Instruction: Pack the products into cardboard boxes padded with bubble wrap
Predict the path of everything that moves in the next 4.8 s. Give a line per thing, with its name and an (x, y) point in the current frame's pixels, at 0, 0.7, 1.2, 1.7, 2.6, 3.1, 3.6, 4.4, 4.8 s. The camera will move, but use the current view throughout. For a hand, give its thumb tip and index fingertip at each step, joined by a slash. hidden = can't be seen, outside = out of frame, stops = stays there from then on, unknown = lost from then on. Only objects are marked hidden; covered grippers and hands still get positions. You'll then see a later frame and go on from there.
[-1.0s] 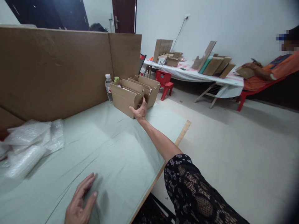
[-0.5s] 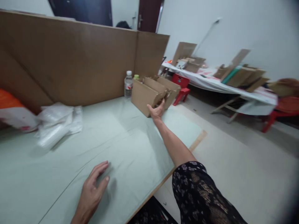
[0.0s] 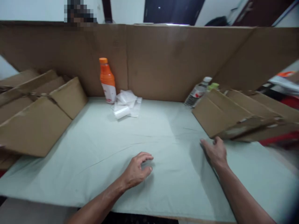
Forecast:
open cardboard box of purple-edged white packs: (33, 126) (23, 129) (79, 150) (76, 149) (102, 136) (102, 130) (100, 126) (105, 127) (109, 128)
bubble wrap sheet: (130, 102) (130, 102) (130, 102) (130, 102) (128, 100) (152, 117) (166, 143) (170, 146) (178, 154)
left hand: (148, 168)/(154, 160) (16, 126)/(13, 124) (50, 188)/(47, 183) (71, 170)/(67, 162) (95, 146)/(90, 146) (98, 143)/(92, 141) (97, 144)/(91, 138) (94, 143)/(90, 136) (92, 144)/(91, 138)

